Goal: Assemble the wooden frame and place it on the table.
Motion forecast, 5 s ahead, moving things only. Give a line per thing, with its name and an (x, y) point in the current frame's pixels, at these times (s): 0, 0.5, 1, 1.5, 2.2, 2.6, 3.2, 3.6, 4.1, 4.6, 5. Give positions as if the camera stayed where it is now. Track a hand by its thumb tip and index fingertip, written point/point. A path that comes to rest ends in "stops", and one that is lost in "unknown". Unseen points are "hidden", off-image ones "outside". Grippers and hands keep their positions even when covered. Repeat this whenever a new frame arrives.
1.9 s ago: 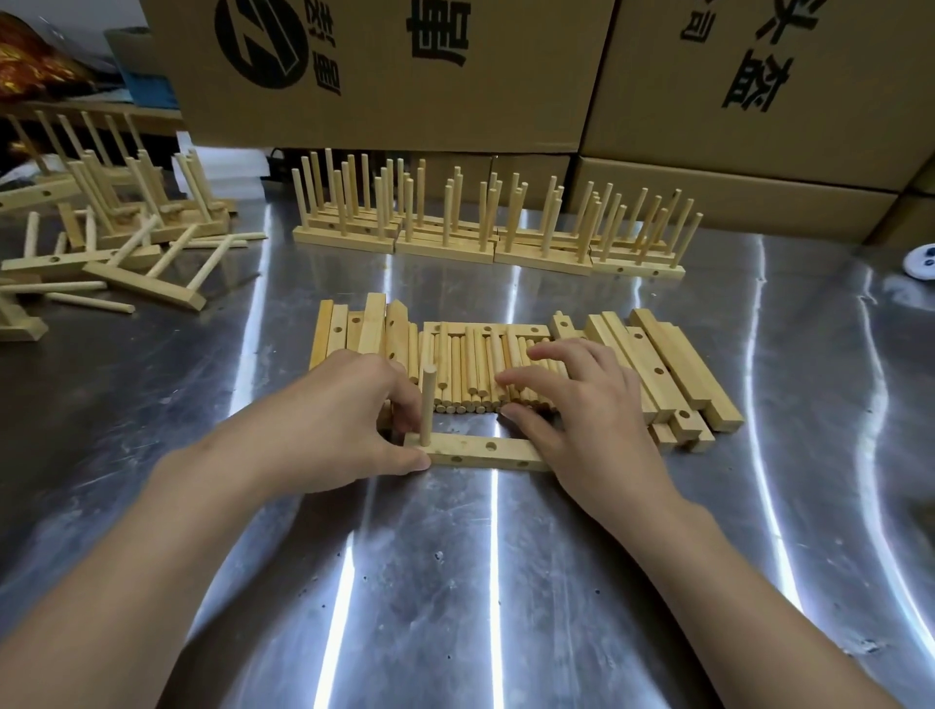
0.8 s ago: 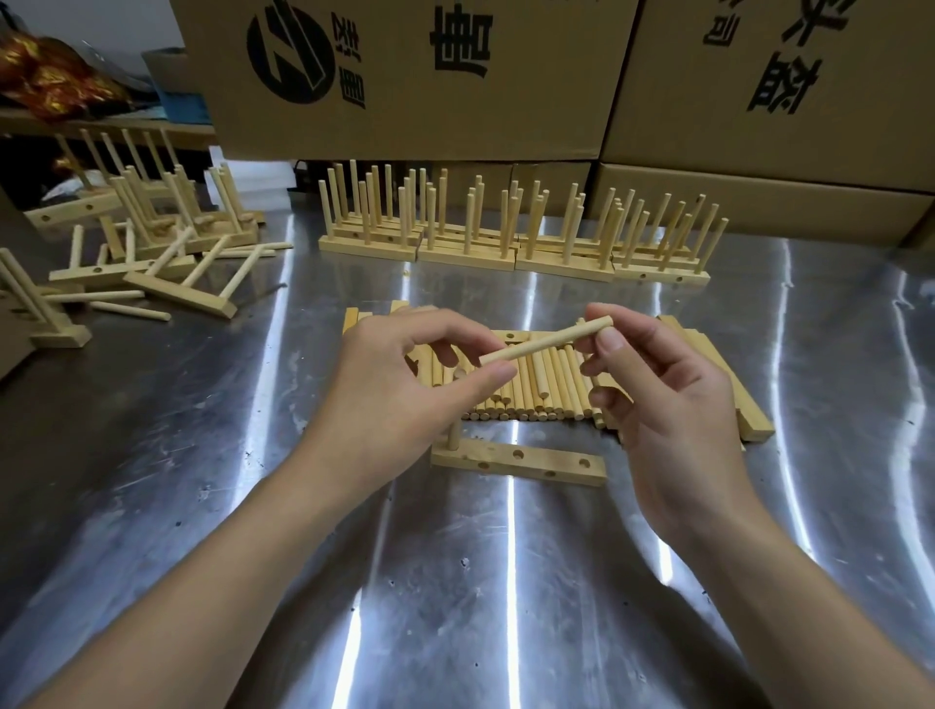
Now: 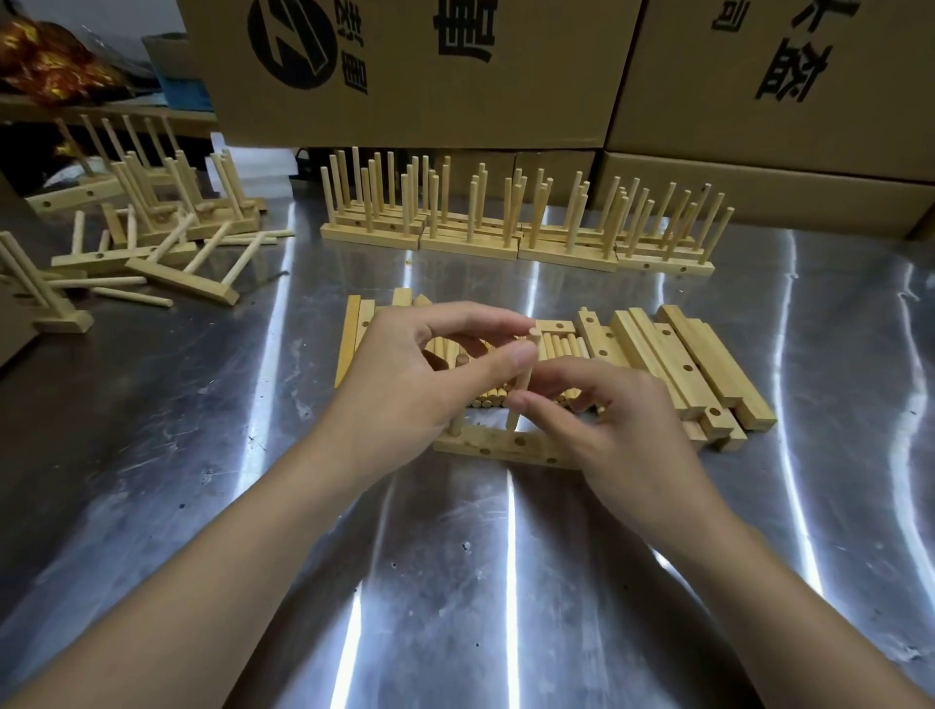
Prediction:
wooden dowel: (522, 383) (532, 397) (531, 403) stops
wooden dowel: hidden hidden hidden hidden (590, 370) (592, 366) (550, 314) (534, 314) (566, 338) (613, 393) (608, 402)
left hand: (519, 349)/(524, 330) (519, 365)/(539, 350) (492, 352)/(538, 357) (495, 358)/(538, 363) (327, 279)/(312, 334) (331, 277)/(314, 336) (507, 331)/(504, 304) (481, 322)/(485, 295) (502, 325)/(514, 296) (482, 457)/(474, 409) (473, 451)/(474, 428)
right hand: (516, 396)/(509, 390) (533, 408)/(524, 421) (535, 415)/(512, 415) (526, 422)/(514, 423) (592, 404)/(590, 376) (602, 386)/(599, 377) (632, 322)/(620, 299) (602, 342)/(614, 290) (573, 359)/(568, 332) (598, 410)/(597, 405) (591, 429)/(593, 429)

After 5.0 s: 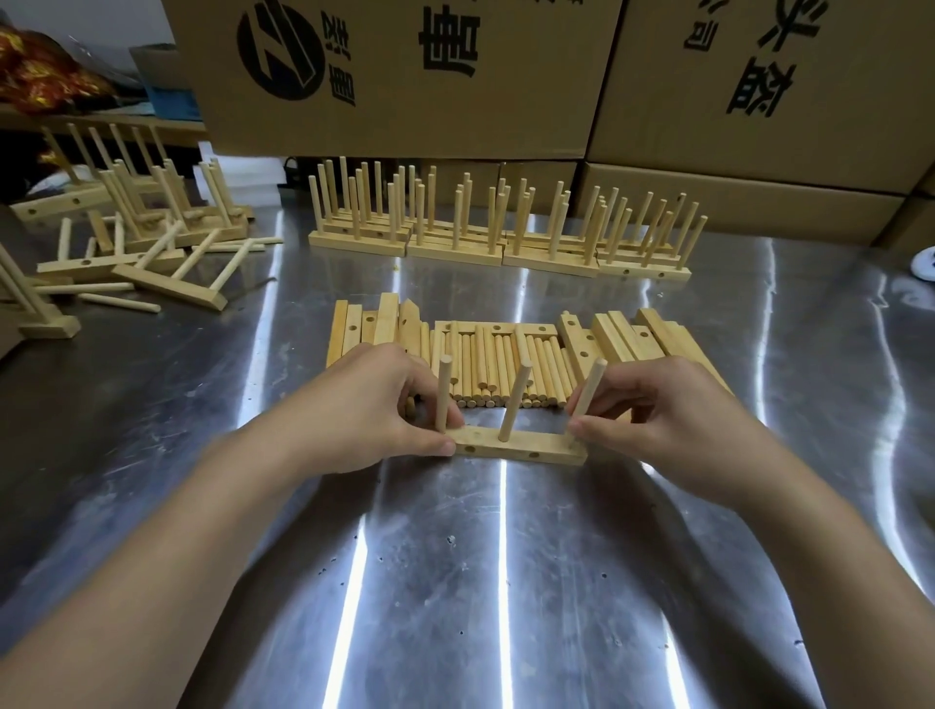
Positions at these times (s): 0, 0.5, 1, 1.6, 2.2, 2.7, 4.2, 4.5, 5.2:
wooden base bar with holes: (505, 446) (506, 445) (506, 445) (504, 444) (503, 445) (505, 444) (507, 446) (509, 447) (645, 249)
wooden dowel: (514, 403) (514, 403) (514, 403) (514, 403) (514, 403) (514, 403) (514, 401) (520, 406) (681, 201)
wooden dowel: (586, 399) (582, 408) (581, 408) (580, 406) (581, 409) (582, 414) (585, 412) (587, 413) (749, 211)
left hand: (458, 449)/(459, 427) (460, 447)/(457, 427) (459, 447)/(458, 425) (460, 447)/(459, 426) (460, 446)/(455, 429) (461, 445)/(458, 425) (462, 445)/(455, 429) (469, 446)/(461, 427) (453, 374)/(494, 343)
right hand: (571, 426)/(572, 425) (567, 400)/(559, 376) (554, 400)/(567, 388) (574, 399)/(574, 392) (579, 376)/(605, 417) (579, 375)/(607, 420) (557, 458)/(575, 431) (564, 458)/(567, 435) (705, 266)/(707, 262)

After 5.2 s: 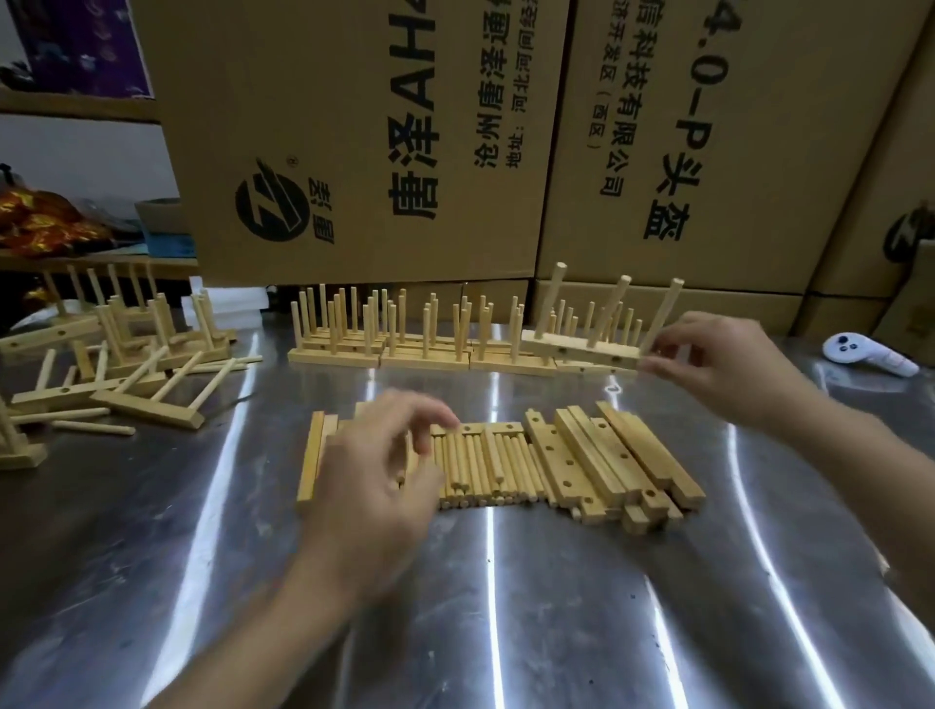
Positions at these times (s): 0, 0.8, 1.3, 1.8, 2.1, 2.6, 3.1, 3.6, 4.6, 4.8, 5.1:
wooden base bar with holes: (587, 351) (596, 376) stops
wooden dowel: (608, 311) (605, 347) stops
wooden dowel: (662, 317) (642, 352) stops
wooden base bar with holes: (636, 443) (636, 443) (636, 443) (636, 443) (636, 443) (636, 443) (638, 442) (642, 442) (475, 553) stops
left hand: (425, 472)/(460, 440) (528, 567)/(538, 569) (549, 564)/(540, 581) (484, 521)/(497, 542) (366, 436)/(393, 453) (326, 425)/(332, 399) (332, 427)/(355, 420) (337, 426)/(361, 422) (358, 428)/(379, 430) (432, 476)/(440, 447) (439, 494)/(442, 453)
right hand: (639, 362)/(641, 359) (634, 379)/(634, 382) (646, 373)/(655, 372) (500, 459)/(520, 471) (523, 470)/(541, 479) (635, 451)/(653, 467) (638, 440)/(651, 446) (628, 434)/(649, 454) (497, 551)/(498, 536) (499, 535)/(497, 524) (505, 512)/(505, 515)

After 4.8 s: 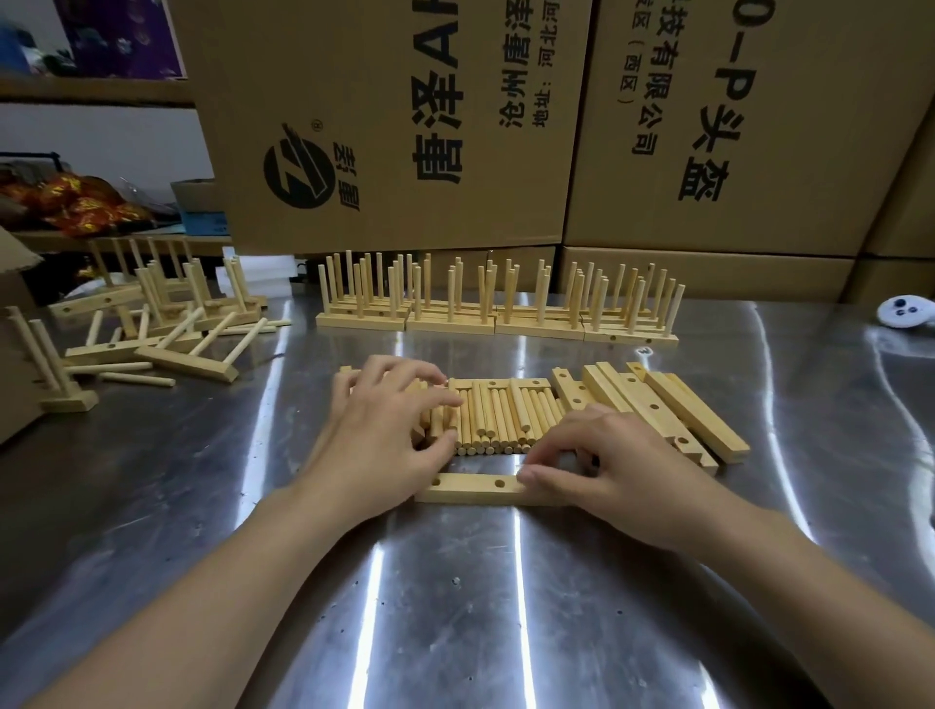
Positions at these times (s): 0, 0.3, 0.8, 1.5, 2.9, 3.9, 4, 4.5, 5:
wooden base bar with holes: (497, 490) (500, 491) (500, 491) (500, 491) (527, 517) (530, 518) (522, 515) (518, 518) (504, 506)
wooden dowel: hidden (438, 417) (495, 364) (523, 393) (510, 457) (511, 465) (511, 462) (508, 462) (440, 451)
left hand: (457, 422)/(465, 396) (464, 439)/(467, 403) (435, 339)/(463, 334) (524, 400)/(539, 392) (510, 521)/(501, 508) (509, 521)/(499, 501) (508, 520)/(501, 496) (509, 522)/(499, 501) (434, 509)/(421, 489)
right hand: (524, 472)/(522, 468) (530, 451)/(531, 460) (536, 414)/(533, 377) (523, 425)/(532, 427) (482, 476)/(535, 489) (506, 437)/(533, 479) (500, 445)/(536, 484) (502, 453)/(528, 485) (570, 429)/(563, 415)

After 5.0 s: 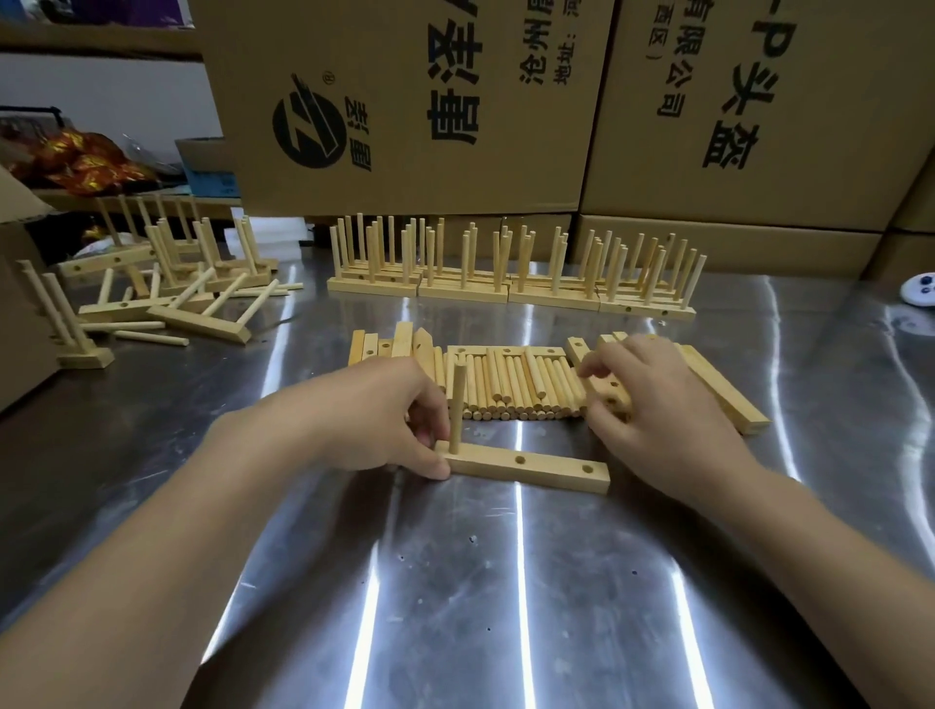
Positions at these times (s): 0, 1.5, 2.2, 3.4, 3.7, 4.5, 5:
wooden base bar with holes: (522, 468) (527, 460) (527, 460) (524, 462) (521, 463) (497, 460) (449, 455)
wooden dowel: hidden (548, 325) (546, 402) (536, 415) (535, 404) (480, 396) (480, 396)
left hand: (450, 470)/(437, 450) (501, 346)/(499, 327) (498, 388)/(499, 355) (481, 466)/(482, 444) (480, 464)/(483, 443) (445, 456)/(451, 438) (396, 459)/(405, 436)
right hand: (588, 396)/(580, 382) (598, 328)/(586, 297) (558, 378)/(557, 390) (532, 397)/(550, 433) (516, 405)/(551, 454) (526, 448)/(551, 455) (510, 418)/(502, 384)

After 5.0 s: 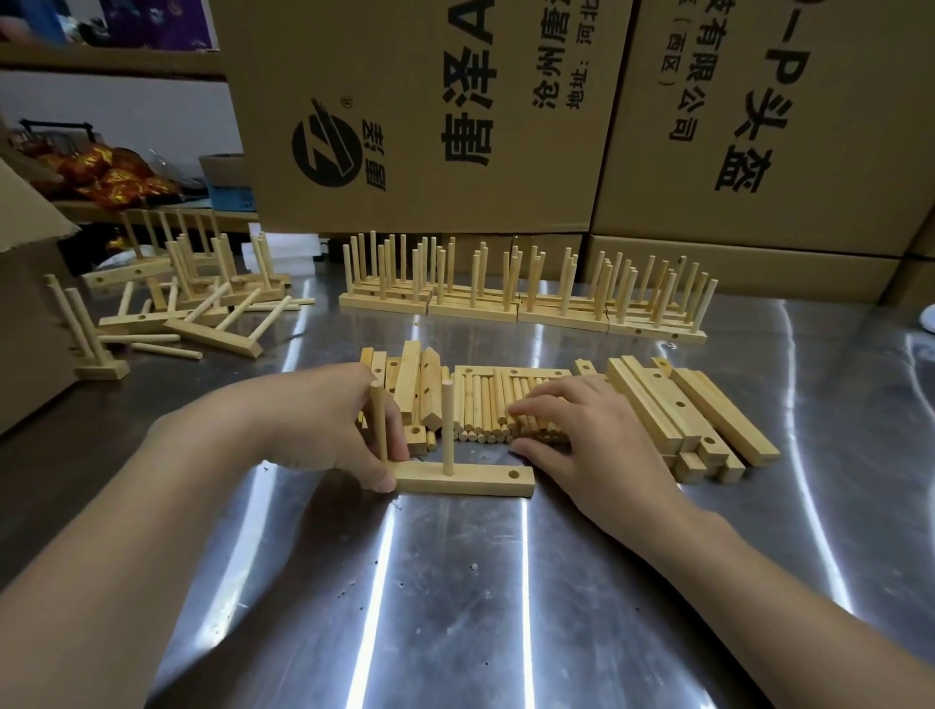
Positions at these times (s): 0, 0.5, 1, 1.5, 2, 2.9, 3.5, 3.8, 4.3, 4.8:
wooden base bar with holes: (451, 479) (478, 471) (476, 469) (476, 469) (476, 469) (481, 467) stops
wooden dowel: hidden (553, 354) (556, 342) (534, 335) (537, 389) (552, 422) (548, 416) (554, 419) (559, 422) (559, 424)
left hand: (399, 482)/(408, 459) (433, 472)/(440, 442) (505, 366)/(505, 358) (473, 337)/(481, 320) (525, 362)/(539, 326) (436, 463)/(442, 443) (440, 459)/(449, 448) (443, 460)/(452, 448) (444, 462)/(449, 452) (445, 470)/(450, 457)
right hand: (514, 442)/(507, 407) (606, 346)/(596, 339) (619, 342)/(606, 319) (591, 356)/(588, 332) (530, 412)/(532, 412) (544, 433)/(546, 443) (528, 423)/(573, 445) (542, 395)/(566, 443) (535, 391)/(582, 458) (539, 393)/(567, 457)

